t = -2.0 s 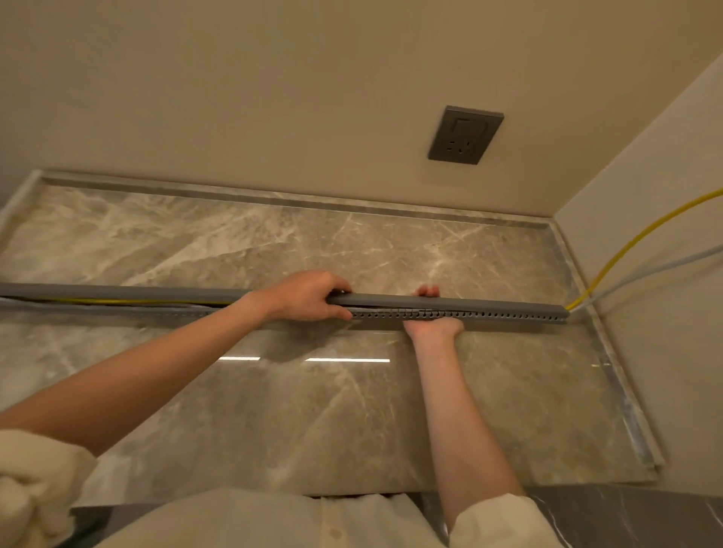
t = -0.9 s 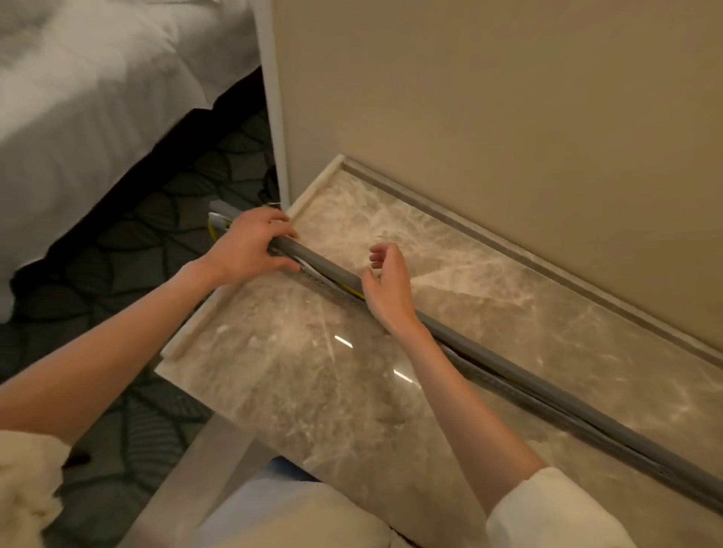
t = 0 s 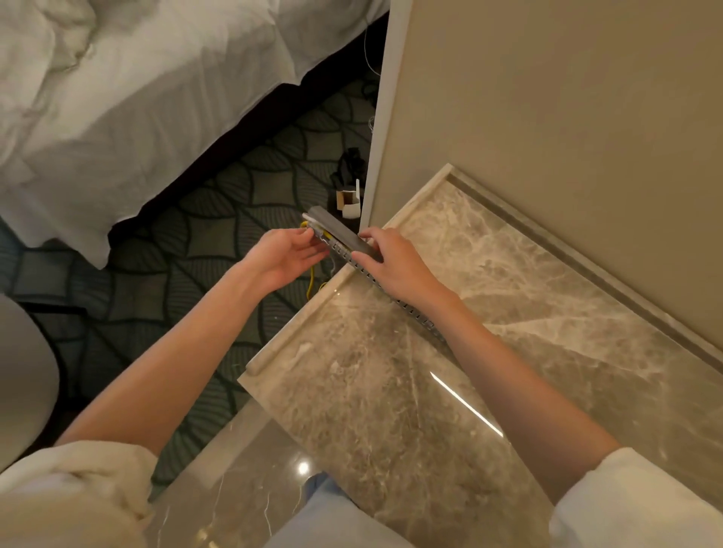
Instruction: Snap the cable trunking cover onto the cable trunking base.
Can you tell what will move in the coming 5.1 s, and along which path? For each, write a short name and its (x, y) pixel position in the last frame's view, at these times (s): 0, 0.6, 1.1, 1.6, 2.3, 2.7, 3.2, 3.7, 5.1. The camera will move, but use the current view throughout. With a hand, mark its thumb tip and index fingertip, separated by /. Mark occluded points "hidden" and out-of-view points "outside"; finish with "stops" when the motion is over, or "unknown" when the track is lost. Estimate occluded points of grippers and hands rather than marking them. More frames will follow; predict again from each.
grey cable trunking cover: (424, 303) (346, 239) (454, 327) (468, 343) (465, 342) (467, 354) (475, 357) (538, 410) (662, 419)
grey slotted cable trunking base: (421, 320) (334, 246) (334, 245) (329, 245) (336, 250) (461, 366) (471, 368) (514, 407) (671, 409)
left hand: (314, 236)/(327, 232) (316, 235)/(323, 227) (315, 232)/(315, 229) (334, 216)/(315, 228) (328, 223)/(325, 228) (331, 235)/(329, 239) (331, 231)/(324, 238) (461, 315)/(463, 301) (590, 354)/(604, 356)
right hand: (351, 251)/(358, 230) (348, 251)/(361, 245) (347, 250)/(359, 253) (348, 254)/(362, 251) (379, 226)/(368, 258) (373, 249)/(365, 283) (381, 249)/(374, 272) (527, 373)/(531, 386) outside

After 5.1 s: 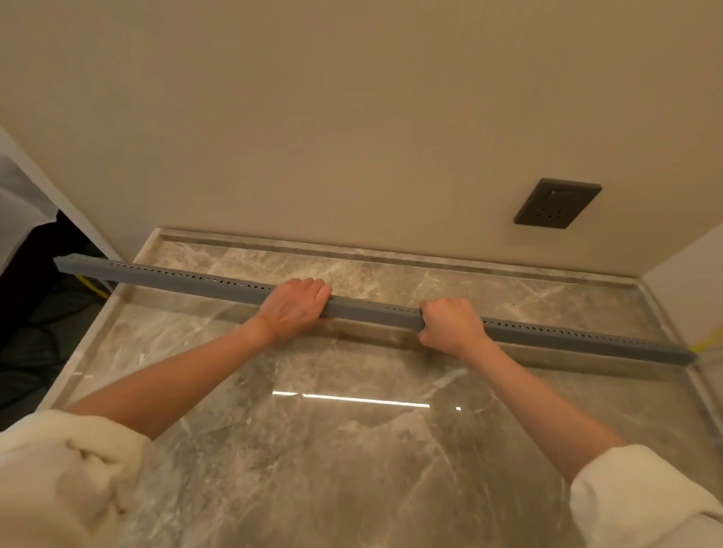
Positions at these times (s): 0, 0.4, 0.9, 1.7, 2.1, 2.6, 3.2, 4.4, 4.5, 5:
grey cable trunking cover: (373, 315) (376, 278) (369, 256) (374, 256) (375, 256) (377, 268) (379, 261) (383, 266) (383, 265) (387, 259)
grey slotted cable trunking base: (373, 305) (376, 269) (369, 247) (373, 247) (375, 247) (376, 258) (380, 251) (383, 256) (383, 255) (387, 248)
left hand: (311, 303)/(312, 299) (339, 289)/(325, 268) (301, 254)/(297, 234) (300, 255)/(296, 238) (302, 254)/(296, 239) (309, 249)/(305, 235) (302, 255)/(299, 248) (321, 260)/(314, 246) (319, 257)/(313, 249) (315, 249)/(315, 245)
right hand: (422, 325)/(426, 320) (429, 281)/(433, 281) (439, 263)/(443, 254) (470, 274)/(464, 262) (473, 278)/(466, 256) (459, 275)/(460, 265) (471, 266)/(469, 259) (479, 285)/(484, 268) (482, 288)/(484, 271) (494, 270)/(498, 270)

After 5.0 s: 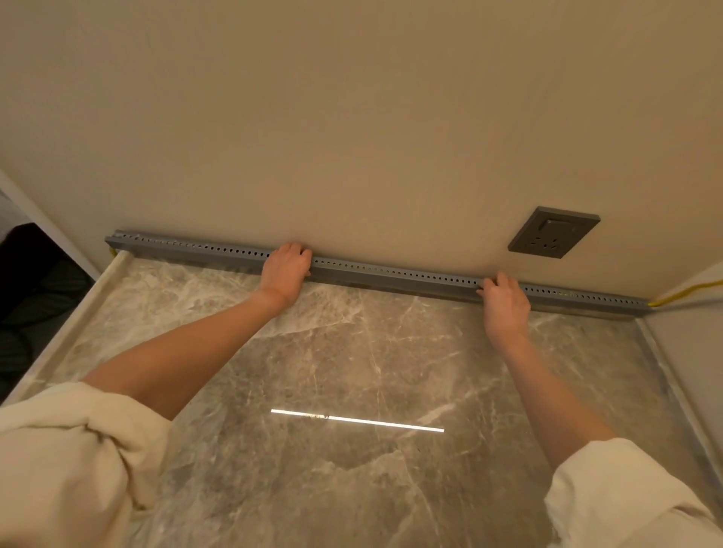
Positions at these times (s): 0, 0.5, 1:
right hand: (487, 297)/(491, 298) (483, 295)/(501, 289) (468, 296)/(479, 288)

